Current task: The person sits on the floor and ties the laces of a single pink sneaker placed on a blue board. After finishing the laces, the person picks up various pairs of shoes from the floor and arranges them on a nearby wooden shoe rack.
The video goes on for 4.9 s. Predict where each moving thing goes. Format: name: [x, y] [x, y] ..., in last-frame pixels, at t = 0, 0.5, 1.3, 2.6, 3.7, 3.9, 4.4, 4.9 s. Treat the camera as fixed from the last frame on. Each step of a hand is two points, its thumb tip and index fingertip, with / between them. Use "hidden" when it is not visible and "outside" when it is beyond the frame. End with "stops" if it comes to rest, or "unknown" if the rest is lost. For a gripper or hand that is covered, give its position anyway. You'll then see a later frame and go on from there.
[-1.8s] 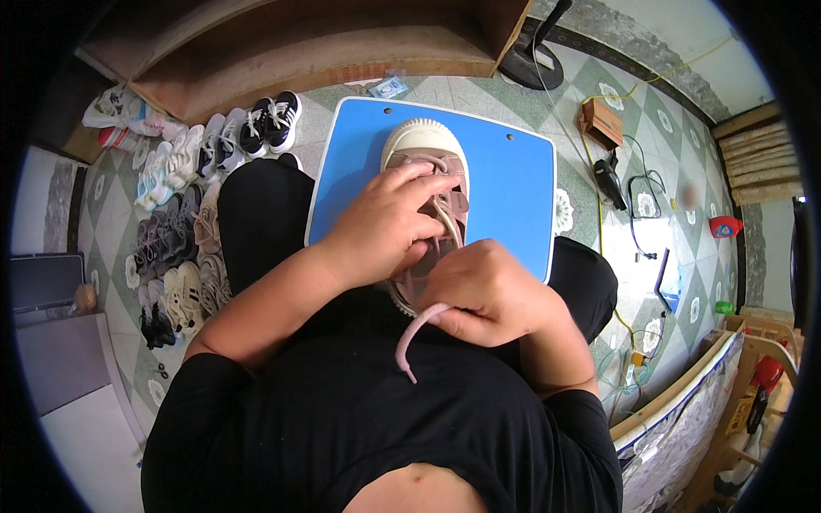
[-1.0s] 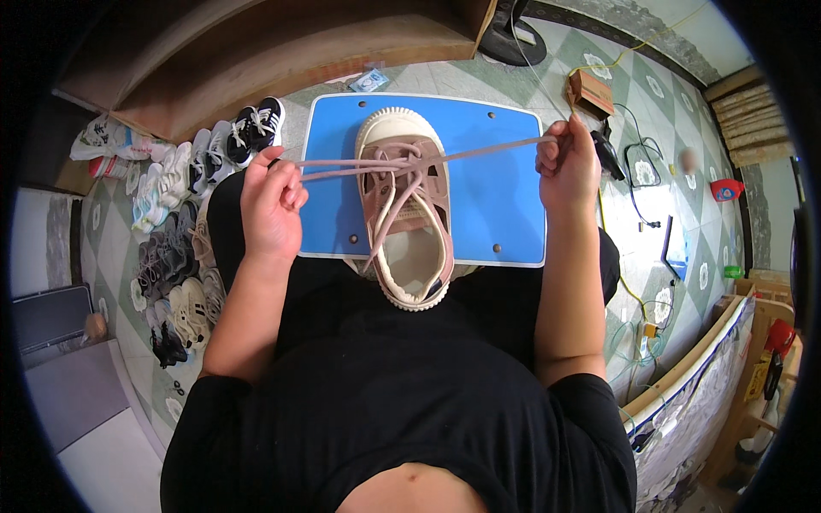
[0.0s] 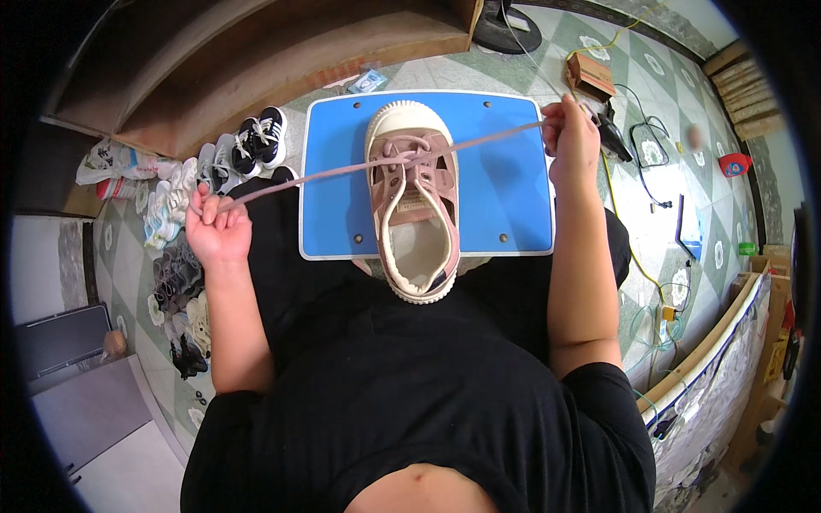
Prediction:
pink sneaker: [413, 201] [415, 200] [417, 200] [413, 198] [419, 195] [426, 190] [424, 193] [412, 180]
left hand: [198, 192]/[205, 188] [238, 187]/[241, 179] [416, 190]/[415, 178] [367, 164]/[373, 178] [441, 331]/[435, 329] [341, 393]/[432, 321] [303, 186]/[310, 192] [361, 194]/[385, 198]
right hand: [565, 97]/[543, 111] [649, 122]/[626, 105] [456, 169]/[453, 164] [444, 194]/[457, 200] [455, 178]/[460, 203] [461, 169]/[470, 192] [458, 170]/[475, 189] [417, 248]/[416, 230]

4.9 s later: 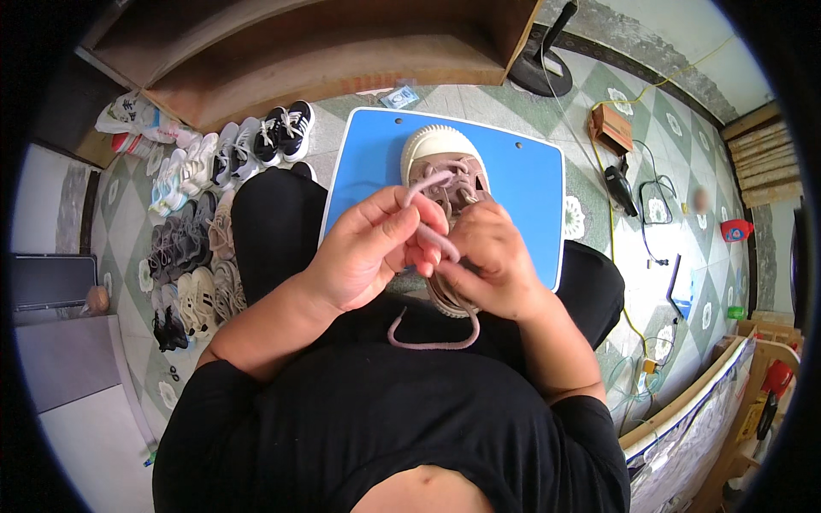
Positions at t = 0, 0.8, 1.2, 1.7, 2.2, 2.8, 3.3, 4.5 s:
pink sneaker: [446, 205] [450, 220] [446, 218] [443, 218] [448, 222] stops
pink shoelace: [444, 183] [448, 181] [444, 179] [442, 178] [453, 188] [453, 186] [463, 192] [452, 189]
left hand: [405, 210]/[424, 217] [394, 183]/[394, 177] [401, 185]/[399, 179] [426, 206]/[421, 190] [415, 226]/[425, 188] [419, 225]/[419, 190] [419, 218]/[435, 204] [325, 186]/[349, 199]
right hand: [439, 268]/[442, 252] [491, 193]/[480, 187] [469, 207]/[469, 198] [443, 219]/[444, 202] [553, 177]/[534, 182] [483, 252]/[506, 246] [506, 413]/[508, 396] [595, 158]/[576, 146]

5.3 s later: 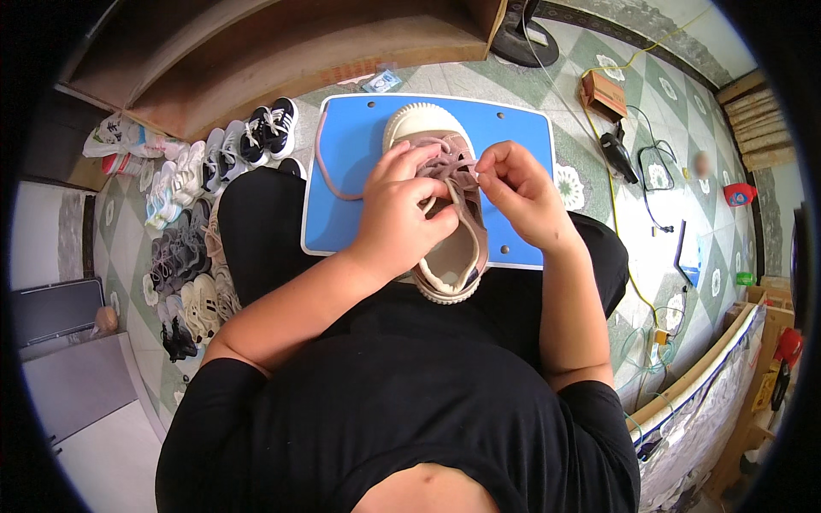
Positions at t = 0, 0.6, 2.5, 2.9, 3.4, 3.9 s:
pink shoelace: [445, 165] [441, 158] [431, 157] stops
left hand: [450, 209]/[443, 197] [445, 203]/[441, 193] [461, 337]/[453, 326] [336, 127]/[329, 126] [360, 149]/[368, 147] [400, 184]/[401, 181]
right hand: [480, 177]/[480, 169] [457, 189]/[463, 177] [477, 180]/[481, 197] [468, 180]/[480, 196] [481, 166]/[489, 186] [474, 172]/[481, 172]

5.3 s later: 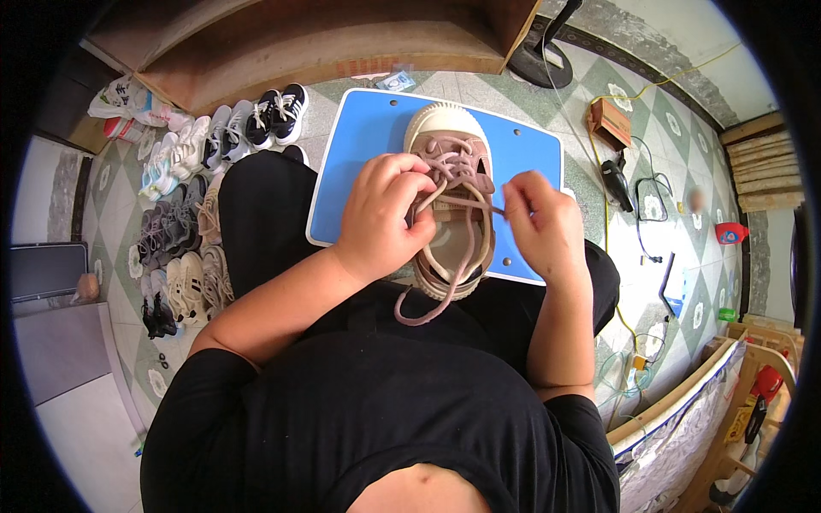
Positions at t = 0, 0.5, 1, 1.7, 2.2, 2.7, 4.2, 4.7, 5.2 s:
left hand: [418, 206]/[428, 186] [441, 213]/[440, 211] [465, 213]/[460, 209] [438, 191]/[435, 201] [350, 120]/[360, 163] [427, 195]/[422, 186] [469, 209]/[465, 185] [463, 213]/[443, 203] [460, 214]/[436, 203]
right hand: [507, 193]/[518, 194] [469, 352]/[465, 344] [501, 220]/[508, 201] [479, 207]/[482, 191] [599, 167]/[590, 194] [510, 189]/[513, 179] [472, 191]/[471, 186] [476, 196]/[473, 193] [477, 195]/[477, 189]

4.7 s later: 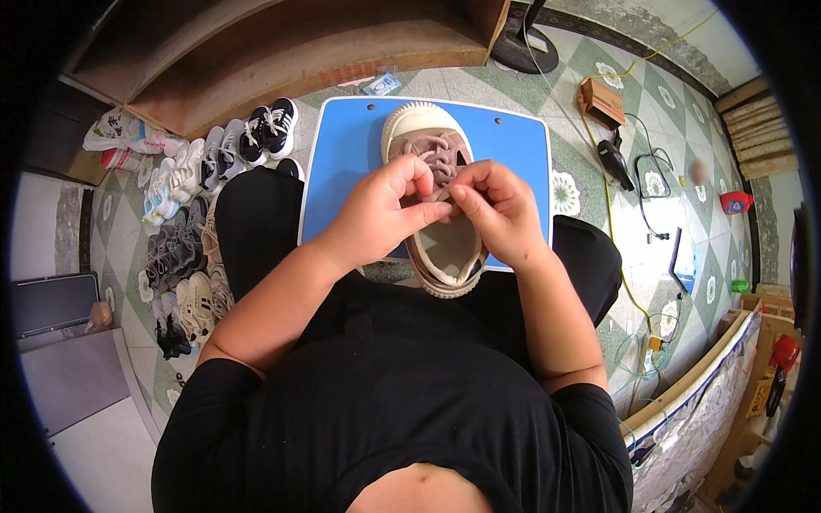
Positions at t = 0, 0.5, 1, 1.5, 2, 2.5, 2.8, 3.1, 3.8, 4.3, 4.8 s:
pink sneaker: [435, 199] [436, 199] [433, 198] [434, 198] [435, 197] [436, 198] [436, 198] [436, 198] [444, 175] [580, 128] [504, 123]
blue-topped folding stool: [488, 147] [488, 147] [488, 147] [488, 147] [488, 147] [488, 147] [488, 147] [488, 147] [384, 173] [537, 108] [586, 99]
pink shoelace: [439, 173] [438, 176] [434, 174] [435, 166] [435, 170] [436, 183] [436, 187] [439, 190] [449, 161] [607, 118] [526, 101]
left hand: [445, 208]/[424, 200] [443, 209]/[417, 201] [431, 196]/[408, 195] [429, 180]/[405, 178] [399, 171]/[401, 175] [397, 202]/[387, 201] [389, 207]/[382, 209] [391, 222]/[388, 217] [347, 202]/[344, 186] [501, 119]/[494, 115] [332, 119]/[343, 107]
right hand: [456, 189]/[454, 187] [456, 188]/[458, 182] [442, 195]/[444, 190] [448, 206]/[454, 184] [475, 196]/[484, 188] [495, 197]/[501, 199] [499, 195]/[499, 198] [500, 200]/[499, 197] [453, 255]/[482, 216] [600, 197]/[611, 195] [552, 175]/[554, 164]

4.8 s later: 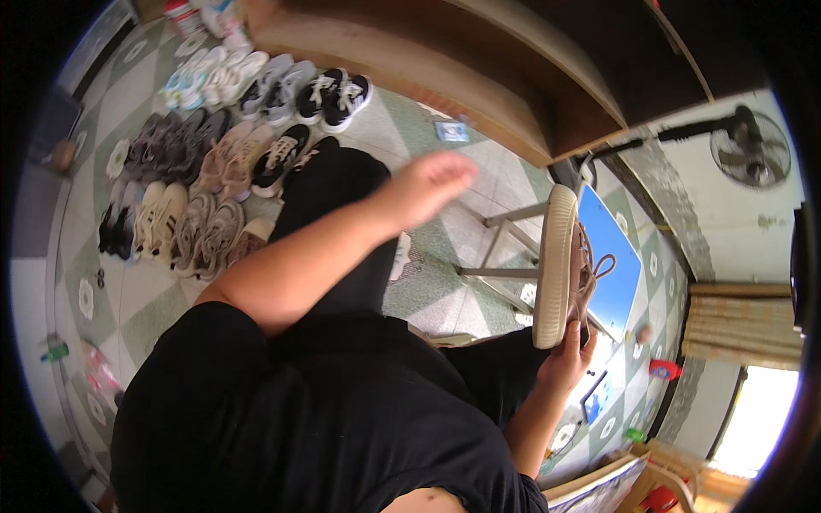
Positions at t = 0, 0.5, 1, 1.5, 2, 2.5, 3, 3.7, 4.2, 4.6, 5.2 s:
pink sneaker: [566, 267] [484, 204] [444, 176] [355, 176] [388, 170] [448, 164] [522, 136] [556, 128] [552, 125] [545, 131] [545, 131]
pink sneaker: [251, 239] [252, 249] [246, 248] [258, 195] [316, 200] [370, 177] [492, 137] [532, 114] [526, 113] stops
pink shoelace: [591, 263] [513, 189] [469, 149] [355, 145] [392, 167] hidden hidden [557, 122] [553, 123] [548, 129] [548, 129]
left hand: [463, 180]/[471, 171] [248, 255]/[241, 260] [251, 253]/[250, 245] [336, 271]/[333, 242] [400, 312]/[400, 296] [379, 284]/[378, 267] [385, 180]/[388, 174] [407, 140]/[414, 134] [412, 151]/[418, 145] [403, 169]/[403, 167] [276, 150]/[285, 148]
right hand: [575, 324]/[580, 316] [537, 241]/[529, 223] [495, 222]/[499, 200] [415, 238]/[426, 218] [384, 243]/[430, 244] [450, 215]/[457, 222] [525, 152]/[514, 153] [541, 130]/[545, 138] [525, 126]/[533, 127] [433, 112]/[429, 113] [322, 126]/[326, 128]

